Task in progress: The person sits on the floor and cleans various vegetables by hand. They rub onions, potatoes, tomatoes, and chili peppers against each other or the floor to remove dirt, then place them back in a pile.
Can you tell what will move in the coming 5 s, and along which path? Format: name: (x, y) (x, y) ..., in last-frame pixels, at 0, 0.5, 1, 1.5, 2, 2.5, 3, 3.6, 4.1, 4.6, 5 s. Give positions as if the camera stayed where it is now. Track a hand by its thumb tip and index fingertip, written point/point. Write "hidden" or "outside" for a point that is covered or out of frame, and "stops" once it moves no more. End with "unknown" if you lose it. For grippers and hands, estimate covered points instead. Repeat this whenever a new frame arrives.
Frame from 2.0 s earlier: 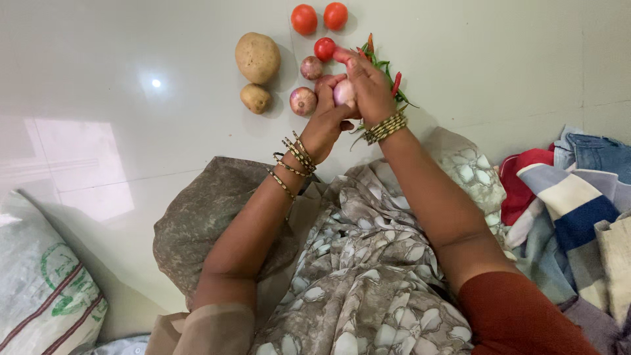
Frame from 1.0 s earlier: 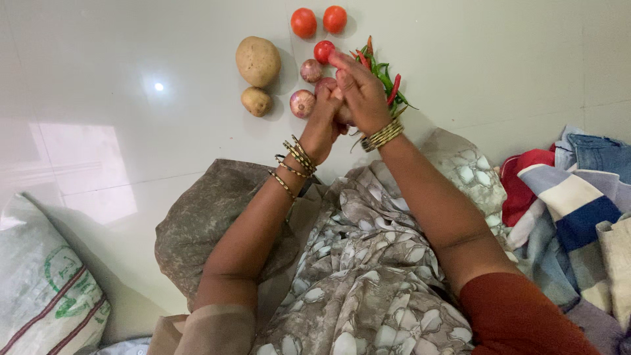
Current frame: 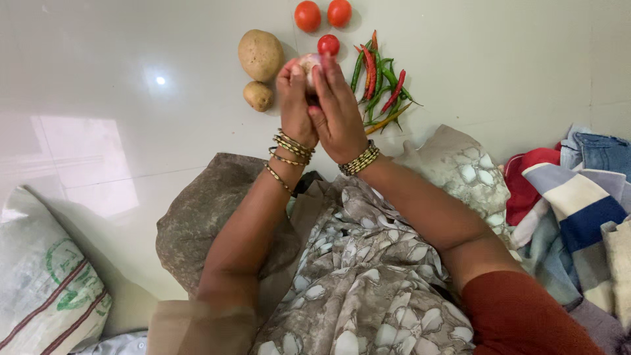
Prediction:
large pink-purple onion: (311, 71) (340, 87) (300, 71) (347, 99) (309, 70) (348, 87) (441, 88) (507, 89) (499, 90) stops
bunch of red and green chilies: (381, 81) (381, 81) (381, 81) (381, 81) (381, 81) (381, 81) (381, 81) (381, 81) (387, 79) (435, 74) (489, 66)
left hand: (295, 68)/(300, 60) (340, 90)/(340, 65) (277, 65)/(296, 53) (331, 81)/(349, 75) (294, 69)/(316, 59) (332, 81)/(331, 64) (332, 85)/(315, 66) (325, 83)/(307, 60) (332, 83)/(313, 55) (332, 84)/(314, 58) (327, 83)/(309, 58)
right hand: (311, 106)/(318, 65) (352, 69)/(343, 41) (312, 105)/(321, 63) (372, 57)/(350, 30) (308, 107)/(308, 71) (325, 108)/(326, 61) (434, 45)/(447, 34) (463, 66)/(483, 44) (376, 123)/(364, 69) (432, 80)/(426, 71) (469, 79)/(473, 61)

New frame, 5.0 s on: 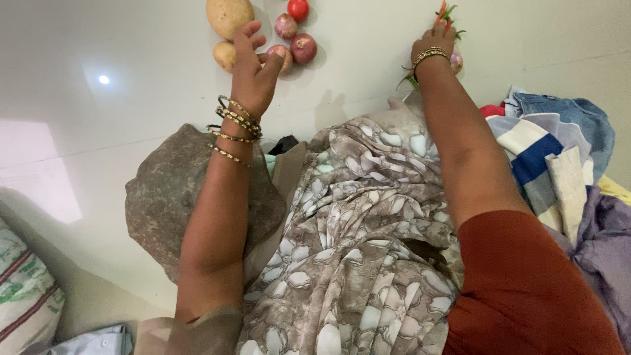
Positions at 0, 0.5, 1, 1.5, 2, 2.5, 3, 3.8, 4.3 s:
bunch of red and green chilies: (437, 39) (432, 1) stops
small pink onion: (286, 26) (286, 26) hidden hidden hidden (398, 52) (406, 65) stops
medium pink-brown onion: (281, 59) (269, 62) (276, 71) (294, 80) (391, 80) stops
dark red onion: (303, 48) (288, 56) hidden hidden hidden (417, 87) (413, 101) stops
large orange-red tomato: outside outside outside outside outside hidden hidden (353, 15) (380, 34)
oval orange-red tomato: outside outside outside outside hidden hidden hidden outside (407, 12)
small deep red tomato: (298, 9) (298, 9) (298, 9) (298, 9) (298, 9) (298, 9) outside (375, 26) (404, 42)
large potato: (230, 16) (230, 16) (230, 16) (230, 16) (230, 16) (230, 16) (230, 16) (230, 16) (157, 4)
left hand: (279, 52)/(257, 24) (280, 61)/(253, 38) (281, 82)/(272, 54) (298, 79)/(293, 69) (385, 86)/(385, 69) (354, 50)/(346, 24) outside (348, 28)/outside outside
right hand: (419, 54)/(422, 37) (296, 59)/(283, 31) (284, 58)/(278, 47) (324, 76)/(315, 71) (401, 72)/(393, 59) (391, 64)/(388, 24) (250, 1)/outside (372, 38)/(375, 9) (179, 89)/(166, 79)

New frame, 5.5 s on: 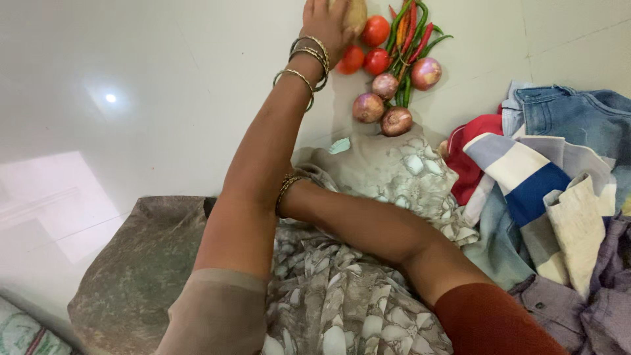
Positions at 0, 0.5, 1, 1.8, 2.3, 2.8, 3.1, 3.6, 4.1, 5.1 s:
large potato: (351, 16) (328, 41) stops
small potato: hidden hidden (274, 110) (256, 114) (251, 115) (234, 113) (210, 103) (240, 104) (272, 123) (246, 119)
left hand: (354, 28)/outside (237, 107)/(221, 77) (223, 135)/(254, 119) (211, 142)/(208, 116) (221, 152)/(204, 121) (162, 137)/(202, 108) (127, 135)/(163, 105) (161, 133)/(200, 106) (213, 147)/(239, 122) (198, 147)/(209, 125)
right hand: (258, 203)/(244, 181) (264, 177)/(239, 163) (227, 151)/(222, 128) (223, 124)/(205, 114) (219, 137)/(195, 110) (183, 180)/(167, 129) (182, 197)/(168, 151) (189, 179)/(167, 149) (223, 105)/(205, 100) (196, 145)/(189, 131)

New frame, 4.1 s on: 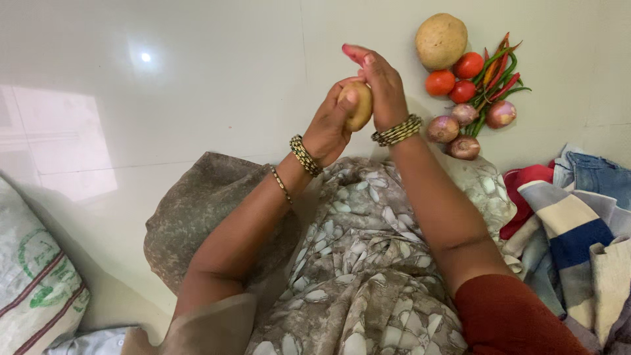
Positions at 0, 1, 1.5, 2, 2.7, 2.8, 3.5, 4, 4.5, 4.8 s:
small potato: (356, 105) (336, 93) (338, 90) (329, 86) (343, 109) (329, 92) (354, 108) (320, 82) (352, 114) (337, 94)
left hand: (348, 89)/(364, 81) (337, 84)/(333, 77) (323, 70)/(330, 63) (314, 69)/(334, 62) (334, 79)/(346, 77) (316, 71)/(339, 70) (353, 97)/(357, 80) (295, 63)/(330, 62) (343, 91)/(359, 84) (314, 74)/(337, 65)
right hand: (371, 57)/(348, 51) (343, 80)/(337, 68) (352, 79)/(349, 67) (329, 98)/(328, 64) (344, 73)/(332, 65) (326, 93)/(324, 67) (364, 51)/(342, 49) (317, 101)/(324, 60) (349, 69)/(331, 61) (352, 68)/(332, 54)

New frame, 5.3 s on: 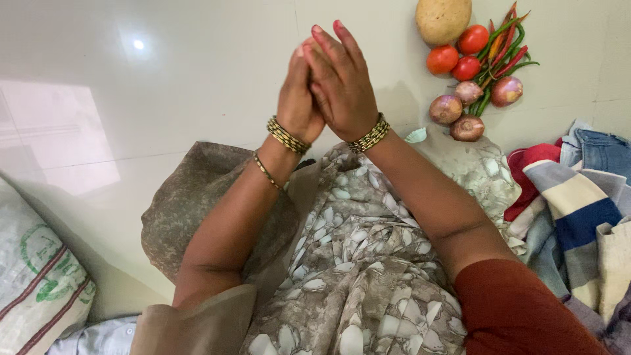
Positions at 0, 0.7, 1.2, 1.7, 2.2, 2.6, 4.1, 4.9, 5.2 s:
small potato: (328, 68) (322, 57) (290, 51) (352, 89) (310, 47) hidden (333, 69) (340, 78) (332, 72)
left hand: (297, 48)/(325, 37) (303, 52)/(311, 30) (272, 39)/(275, 27) (346, 76)/(352, 59) (301, 48)/(309, 27) (294, 46)/(322, 31) (306, 52)/(328, 38) (336, 69)/(339, 48) (313, 59)/(329, 45)
right hand: (314, 79)/(308, 45) (330, 62)/(333, 24) (312, 88)/(307, 56) (373, 48)/(366, 1) (310, 108)/(316, 43) (310, 109)/(316, 44) (359, 50)/(346, 17) (352, 45)/(330, 45) (345, 65)/(326, 40)

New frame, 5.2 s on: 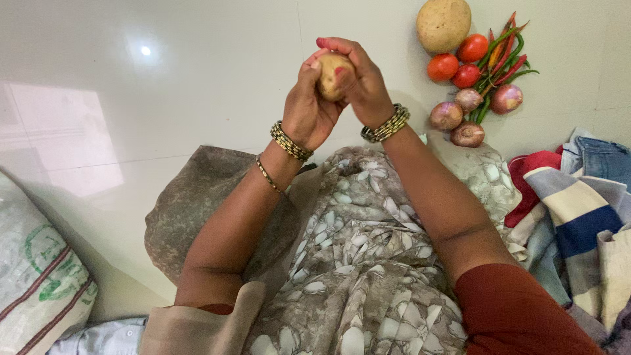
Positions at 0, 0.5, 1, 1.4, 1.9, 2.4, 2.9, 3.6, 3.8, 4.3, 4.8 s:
small potato: (333, 76) (314, 71) (349, 92) (341, 98) (319, 77) (348, 90) (325, 77) (340, 90) (344, 93) (307, 57) (334, 91)
left hand: (314, 63)/(330, 49) (294, 53)/(317, 56) (331, 74)/(345, 67) (330, 66)/(345, 64) (306, 57)/(329, 59) (334, 77)/(349, 61) (308, 61)/(323, 47) (341, 80)/(346, 65) (352, 87)/(345, 66) (274, 47)/(303, 34) (308, 60)/(337, 56)
right hand: (346, 69)/(327, 45) (317, 93)/(312, 48) (355, 49)/(329, 59) (344, 58)/(328, 49) (318, 94)/(308, 55) (352, 47)/(331, 46) (328, 84)/(320, 43) (339, 64)/(328, 48) (353, 48)/(330, 50) (308, 95)/(294, 69) (336, 65)/(319, 45)

